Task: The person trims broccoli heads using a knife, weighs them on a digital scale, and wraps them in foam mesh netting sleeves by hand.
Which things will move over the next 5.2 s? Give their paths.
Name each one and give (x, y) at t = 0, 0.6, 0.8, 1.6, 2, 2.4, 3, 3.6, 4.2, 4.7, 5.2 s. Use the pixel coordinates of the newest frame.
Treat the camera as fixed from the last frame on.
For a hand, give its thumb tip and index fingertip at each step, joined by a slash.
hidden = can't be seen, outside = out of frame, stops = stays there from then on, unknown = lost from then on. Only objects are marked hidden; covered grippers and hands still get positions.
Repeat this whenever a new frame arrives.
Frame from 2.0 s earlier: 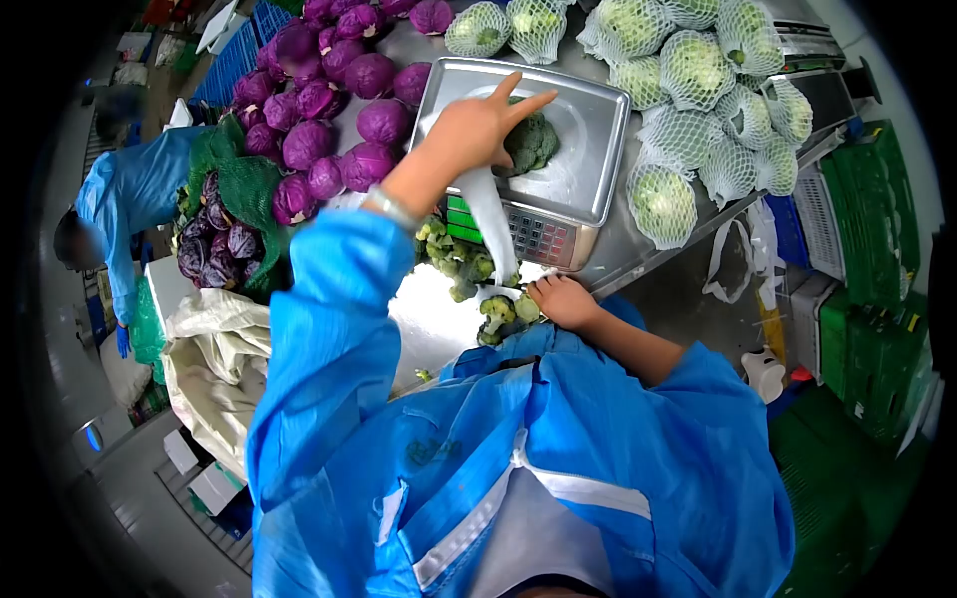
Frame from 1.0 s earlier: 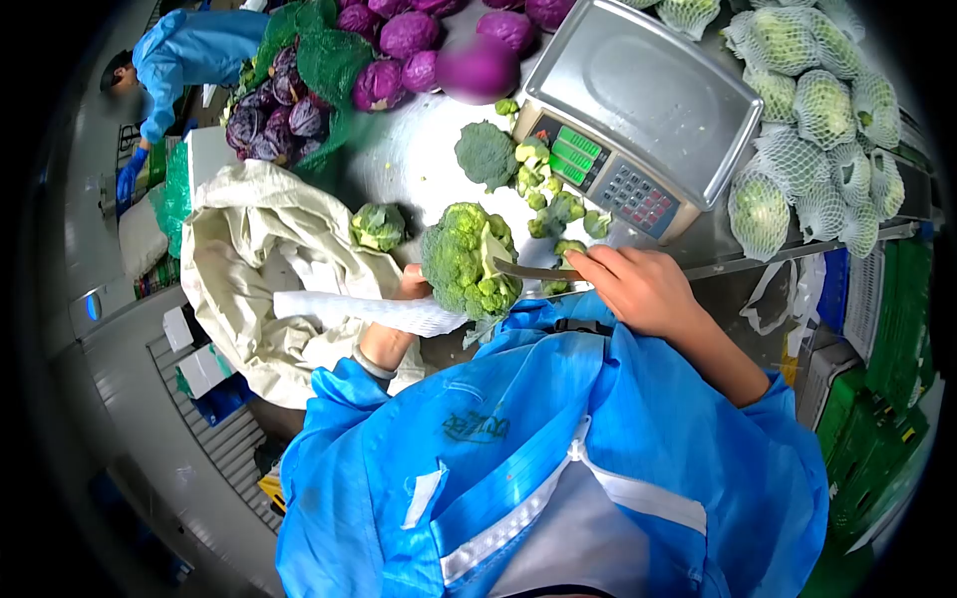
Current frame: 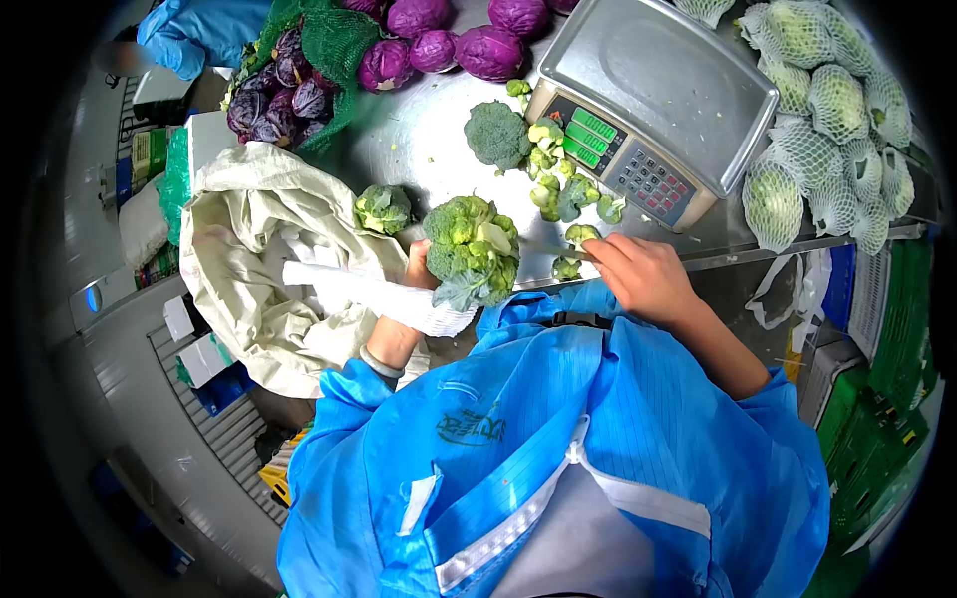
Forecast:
broccoli head: (471, 248) (498, 257) (505, 270) (506, 260) (502, 261) (507, 249) (489, 231) (686, 93) (681, 80) (681, 80) (646, 129)
knife with yellow handle: (571, 254) (572, 270) (574, 271) (564, 259) (564, 271) (553, 244) hidden hidden hidden (633, 232) (633, 232)
white foam mesh sleeve: (381, 296) (453, 298) (461, 303) (466, 291) (450, 297) (463, 272) (472, 264) (750, 165) (611, 210) (736, 86) (800, 91)
left hand: (432, 237)/(471, 225) (461, 251)/(501, 251) (467, 261)/(509, 263) (463, 251)/(514, 244) (463, 256)/(509, 253) (477, 240)/(514, 238) (465, 224)/(505, 213) (700, 94)/(663, 36) (560, 201)/(572, 192) (629, 74)/(613, 47) (580, 47)/(637, 79)
right hand: (602, 267)/(592, 247) (635, 264)/(615, 241) (634, 259)/(617, 238) (608, 256)/(601, 238) (584, 273)/(588, 262) (571, 268)/(575, 263) (628, 249)/(629, 242) (654, 237)/(646, 216) (657, 218)/(632, 199) (733, 105)/(739, 99) (693, 127)/(675, 123)

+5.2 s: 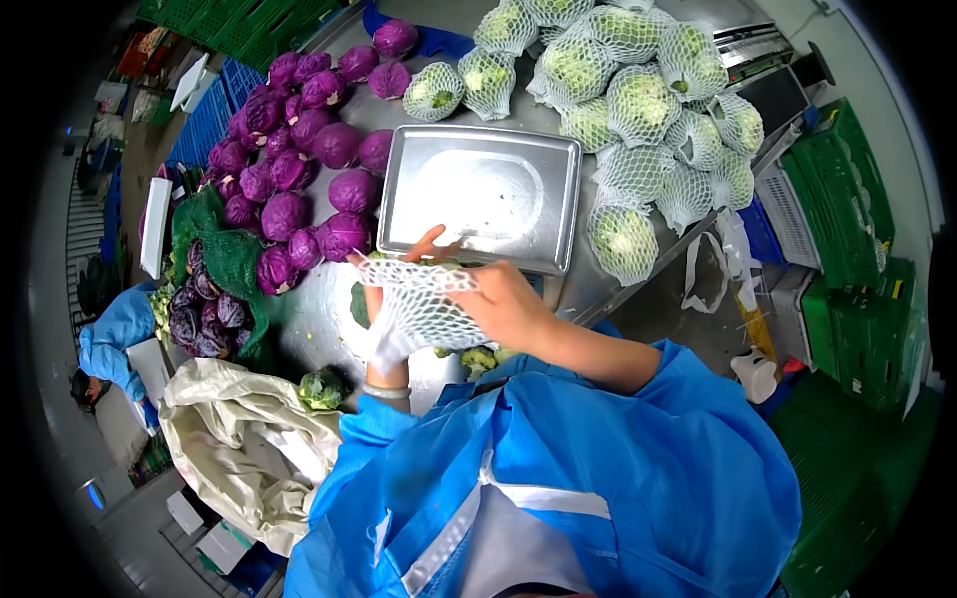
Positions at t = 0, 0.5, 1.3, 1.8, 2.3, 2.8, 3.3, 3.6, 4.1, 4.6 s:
broccoli head: (429, 303) (507, 345) (614, 173) (611, 167) (658, 185) (660, 186) (647, 186) (677, 215) stops
broccoli head: (360, 303) (360, 303) (349, 304) (476, 202) stops
white foam mesh sleeve: (419, 306) (487, 341) (623, 168) (621, 161) (661, 179) (662, 181) (647, 182) (677, 215) stops
white foam mesh sleeve: hidden hidden hidden hidden hidden (265, 452) (248, 438) (267, 455) (439, 378) (461, 355)
left hand: (368, 259)/(426, 247) (404, 290)/(439, 307) (353, 313)/(329, 299) (478, 236)/(450, 181) (276, 384)/(268, 378) (290, 441)/(281, 437) (258, 427)/(253, 428) (353, 353)/(325, 337) (410, 278)/(409, 264) (449, 304)/(469, 292)
right hand: (450, 293)/(444, 289) (536, 309)/(504, 304) (632, 214)/(654, 181) (606, 212)/(596, 172) (644, 221)/(658, 187) (636, 222)/(649, 188) (600, 229)/(604, 196) (378, 371)/(375, 336) (605, 260)/(615, 231) (530, 262)/(510, 267)

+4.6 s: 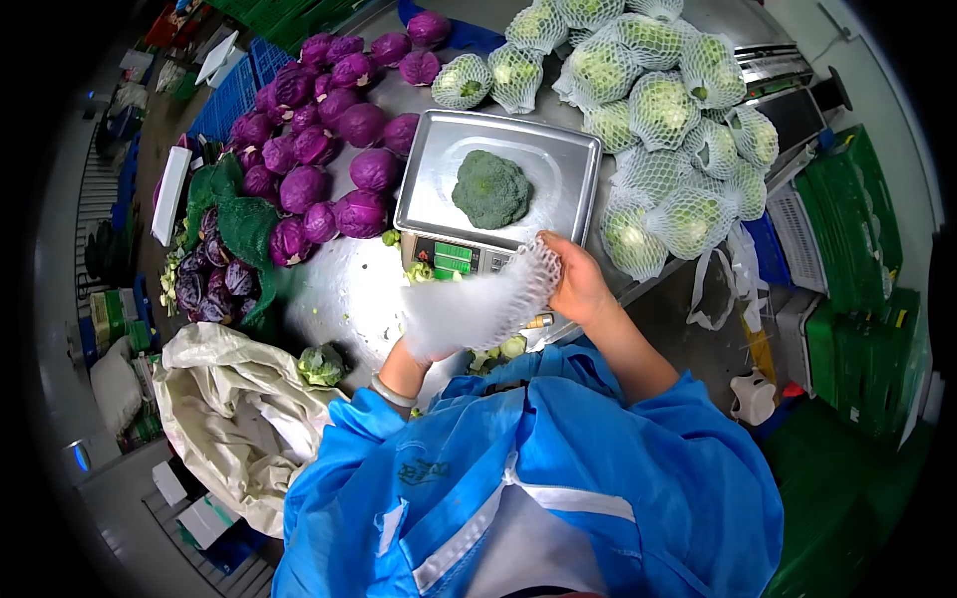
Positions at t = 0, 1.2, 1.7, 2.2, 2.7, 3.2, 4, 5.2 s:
broccoli head: (492, 188) (507, 288) (525, 257) (685, 3) outside (712, 70) stops
leafy broccoli head: (321, 365) (321, 365) (321, 365) (321, 365) (318, 361) (395, 275) (489, 177) (489, 177)
white foam mesh sleeve: (478, 303) (487, 297) (508, 272) (688, 5) outside (712, 70) stops
white foam mesh sleeve: hidden hidden hidden hidden hidden hidden (257, 408) (497, 327)
left hand: (463, 278)/(484, 269) (464, 251)/(496, 247) (426, 211)/(465, 213) (321, 288)/(312, 277) (331, 369)/(296, 354) (329, 357)/(301, 317) (271, 413)/(273, 415) (443, 254)/(437, 258)
right hand: (546, 243)/(526, 246) (520, 253)/(502, 270) (580, 233)/(525, 229) outside outside (356, 335)/(347, 267) (391, 334)/(383, 297) (461, 279)/(455, 262)

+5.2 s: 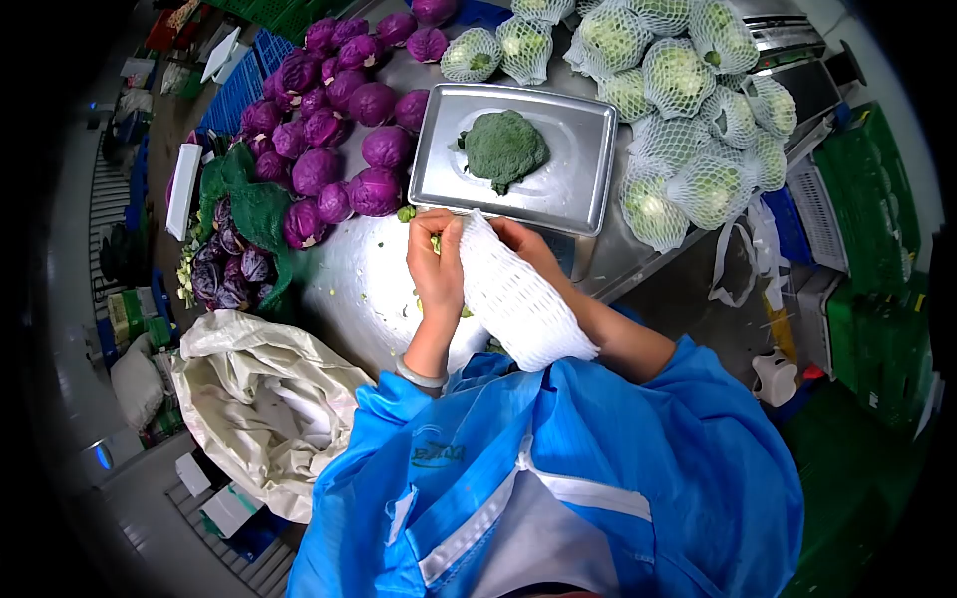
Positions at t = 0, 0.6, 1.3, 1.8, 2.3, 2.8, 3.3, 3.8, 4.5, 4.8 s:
leafy broccoli head: (504, 148) (504, 148) (497, 150) (521, 285) (682, 120) (665, 125) (645, 144) stops
knife with yellow handle: hidden (542, 297) (542, 297) (542, 297) (542, 297) (542, 297) (542, 297) (523, 305) (497, 332) (484, 347)
white foam mesh sleeve: (516, 299) (469, 306) (491, 173) (509, 286) (681, 108) (666, 108) (644, 135) stops
bunch of broccoli trimmings: (447, 279) (447, 279) (447, 279) (447, 279) (447, 279) (469, 282) (465, 293) (462, 300) (445, 310) (435, 329)
left hand: (457, 223)/(452, 227) (456, 244)/(475, 241) (453, 159)/(471, 162) (452, 226)/(485, 217) (393, 231)/(387, 218) (449, 275)/(426, 254) (396, 240)/(390, 216) (409, 268)/(400, 258) (448, 336)/(424, 289) (446, 362)/(410, 317)
right hand: (476, 248)/(470, 231) (540, 225)/(521, 213) (527, 138)/(531, 130) (558, 205)/(545, 205) (694, 147)/(702, 120) (659, 150)/(669, 108) (621, 223)/(611, 188) (523, 313)/(515, 291) (458, 318)/(428, 290) (457, 347)/(421, 313)

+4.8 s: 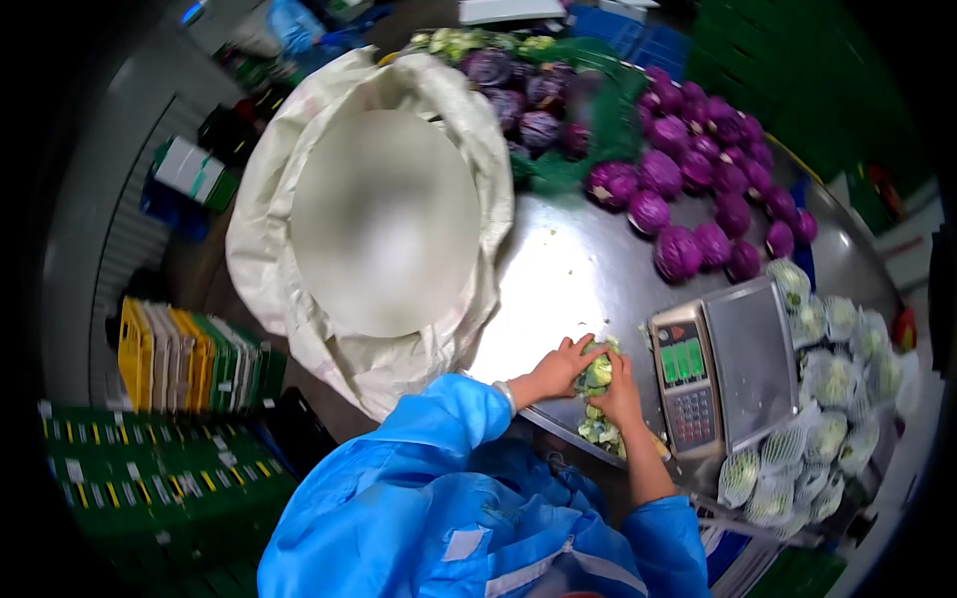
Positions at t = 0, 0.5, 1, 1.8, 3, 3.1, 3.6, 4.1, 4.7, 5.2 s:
bunch of broccoli trimmings: (597, 371) (582, 364) (564, 394) (572, 442) (572, 537) (570, 540) (538, 507) (492, 400) (486, 441) (509, 522)
handful of broccoli trimmings: (601, 431) (601, 431) hidden hidden (606, 426) (589, 424) (587, 421) (593, 382) (554, 375) (555, 383)
left hand: (570, 395)/(608, 346) (559, 406)/(576, 337) (538, 436)/(567, 372) (519, 503)/(581, 412) (528, 567)/(590, 538) (528, 568)/(588, 540) (493, 532)/(559, 507) (442, 413)/(514, 402) (432, 453)/(494, 423) (432, 579)/(441, 542)
right hand: (591, 400)/(612, 352) (572, 409)/(600, 352) (552, 433)/(588, 384) (583, 481)/(594, 471) (629, 465)/(642, 424) (612, 446)/(624, 415) (590, 430)/(599, 420) (580, 395)/(596, 359) (536, 385)/(539, 362) (491, 461)/(495, 428)

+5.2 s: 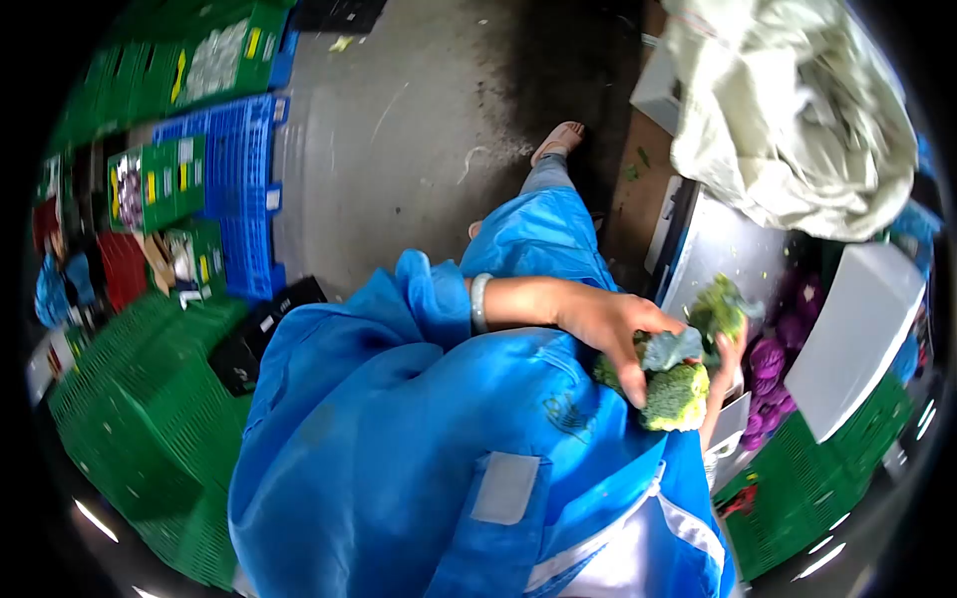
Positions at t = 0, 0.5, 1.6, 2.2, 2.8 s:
bunch of broccoli trimmings: (661, 381) (682, 381) (869, 318) (871, 408) hidden
handful of broccoli trimmings: (721, 311) (754, 366) (910, 385) hidden hidden
left hand: (628, 406)/(684, 374) (613, 379)/(662, 347) (921, 334)/(910, 335) (742, 311)/(732, 308) (560, 481)/(563, 468)
right hand: (720, 331)/(730, 307) (715, 373)/(734, 356) (913, 371)/(910, 381) (632, 363)/(625, 354) (410, 460)/(407, 455)

